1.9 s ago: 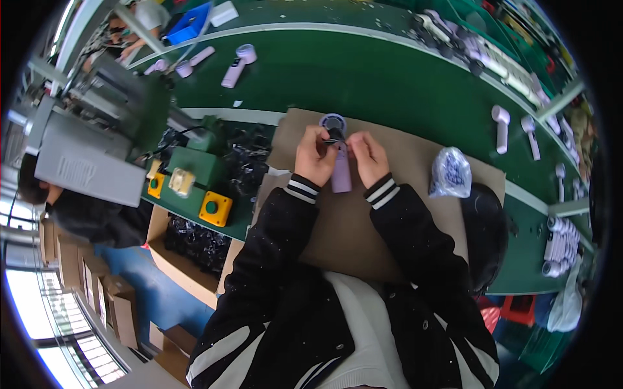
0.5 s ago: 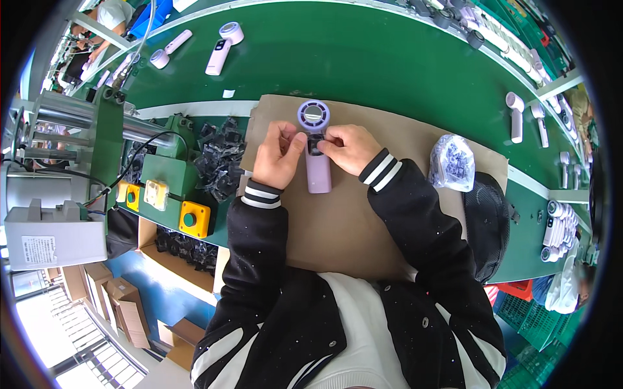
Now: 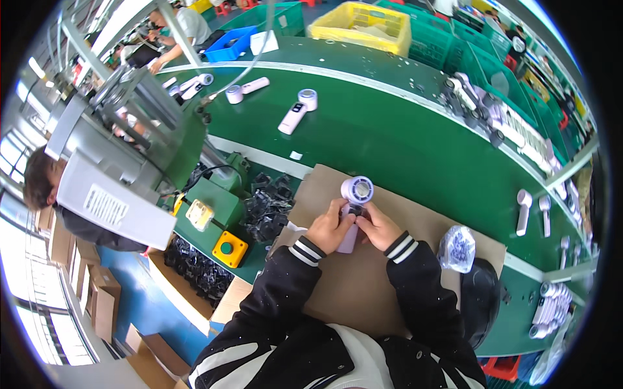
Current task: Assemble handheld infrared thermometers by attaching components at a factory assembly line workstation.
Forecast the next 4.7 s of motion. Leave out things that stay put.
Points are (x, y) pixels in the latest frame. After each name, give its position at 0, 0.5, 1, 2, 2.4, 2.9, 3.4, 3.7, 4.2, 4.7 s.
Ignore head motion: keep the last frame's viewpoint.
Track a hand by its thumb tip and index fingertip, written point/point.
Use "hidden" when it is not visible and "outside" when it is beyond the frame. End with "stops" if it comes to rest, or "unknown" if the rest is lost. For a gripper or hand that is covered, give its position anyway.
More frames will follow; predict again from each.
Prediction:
lilac handheld device: (352, 214) (355, 203) (351, 212) (341, 209) (369, 201) (444, 171) stops
small black display cover: (354, 210) (336, 221) (339, 238) (347, 224) (374, 202) (446, 169) stops
left hand: (352, 221)/(347, 203) (355, 213)/(353, 189) (356, 210)/(353, 195) (331, 195)/(327, 181) (339, 205)/(336, 182) (339, 206)/(341, 186) (350, 217)/(359, 209) (362, 223)/(371, 216) (367, 224)/(376, 217) (371, 227)/(379, 219)
right hand: (361, 221)/(359, 207) (368, 208)/(369, 192) (368, 209)/(368, 192) (337, 226)/(337, 219) (353, 207)/(350, 210) (406, 183)/(411, 176) (461, 222)/(458, 203) (478, 245)/(472, 245) (461, 248)/(462, 243) (476, 245)/(471, 241)

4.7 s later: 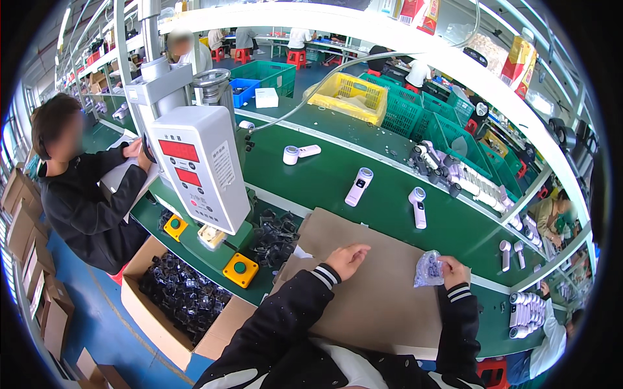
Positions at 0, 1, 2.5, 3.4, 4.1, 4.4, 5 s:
lilac handheld device: (302, 153) (302, 153) (356, 229) (358, 255) (351, 264) (351, 264) (370, 241)
small black display cover: hidden hidden hidden (303, 220) (385, 248) (384, 247) (387, 234)
left hand: (361, 256)/(366, 250) (353, 258)/(360, 251) (325, 226)/(337, 214) (286, 232)/(281, 222) (343, 268)/(348, 256) (336, 261)/(337, 253) (362, 247)/(359, 237)
right hand: (444, 266)/(440, 263) (375, 259)/(375, 256) (374, 242)/(374, 240) (355, 267)/(357, 259) (359, 266)/(362, 264) (356, 263)/(360, 263) (368, 252)/(370, 238)

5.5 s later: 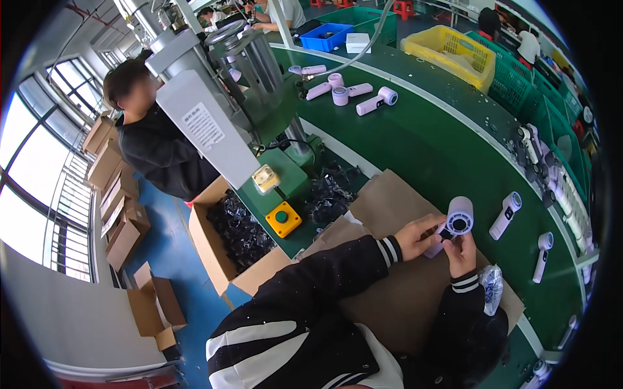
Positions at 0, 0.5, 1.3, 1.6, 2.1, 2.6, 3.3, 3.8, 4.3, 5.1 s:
lilac handheld device: (448, 230) (446, 239) (439, 223) (433, 218) (545, 247) stops
lilac handheld device: (351, 92) (351, 92) (351, 92) (351, 92) (351, 92) (351, 92) (351, 92) (351, 92) (351, 92) (411, 124)
small black display cover: (447, 232) (442, 245) (441, 233) (435, 216) (546, 247) stops
left hand: (436, 240)/(445, 220) (437, 245)/(445, 230) (429, 222)/(431, 213) (425, 219)/(420, 195) (435, 240)/(438, 216) (433, 240)/(441, 229) (435, 245)/(442, 238) (437, 242)/(443, 236) (433, 232)/(435, 230) (399, 136)/(390, 117)
right hand: (445, 244)/(451, 226) (449, 245)/(453, 225) (422, 242)/(427, 225) (426, 231)/(427, 221) (465, 246)/(467, 233) (492, 288)/(493, 287) (488, 286)/(489, 285) (501, 274)/(502, 272) (436, 224)/(433, 223) (428, 233)/(428, 229)

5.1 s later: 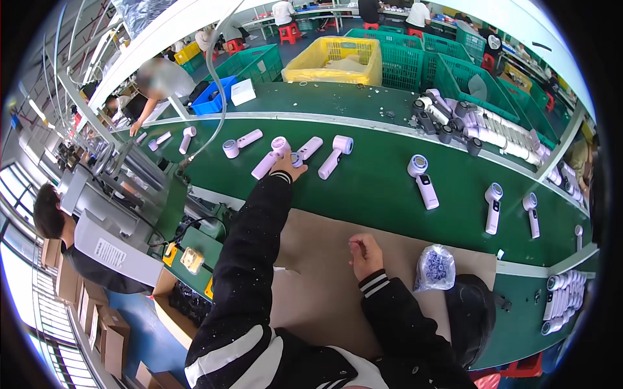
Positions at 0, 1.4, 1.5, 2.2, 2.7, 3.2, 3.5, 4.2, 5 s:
lilac handheld device: (305, 153) (326, 260) (326, 263) (326, 261) (317, 259) (317, 258) (317, 261) (317, 259) (321, 244)
small black display cover: hidden hidden hidden hidden hidden (264, 213) (311, 258) (316, 256) (320, 242)
left hand: (303, 165)/(290, 152) (266, 224)/(261, 212) (265, 223)/(260, 212) (260, 218)/(258, 212) (260, 216)/(256, 213) (263, 215)/(262, 211) (299, 252)/(306, 245) (305, 255)/(304, 248) (316, 252)/(311, 236)
right hand: (356, 244)/(355, 241) (325, 262)/(327, 254) (325, 263)/(328, 252) (322, 263)/(329, 251) (320, 263)/(328, 249) (318, 257)/(330, 240) (321, 257)/(323, 253) (326, 255)/(330, 256) (326, 249)/(325, 235)

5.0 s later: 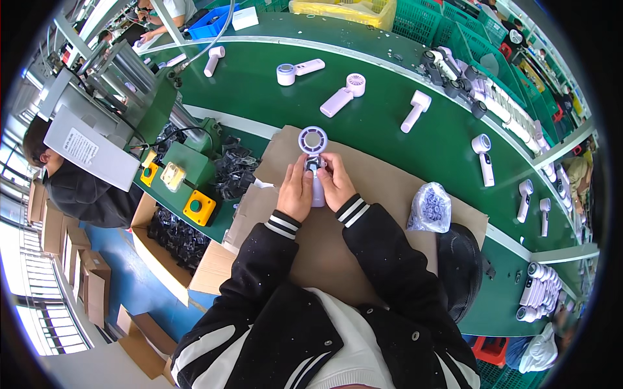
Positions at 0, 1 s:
lilac handheld device: (314, 167) (356, 134)
left hand: (308, 175)/(304, 157) (355, 146)/(354, 134)
right hand: (319, 174)/(319, 158) (365, 143)/(364, 134)

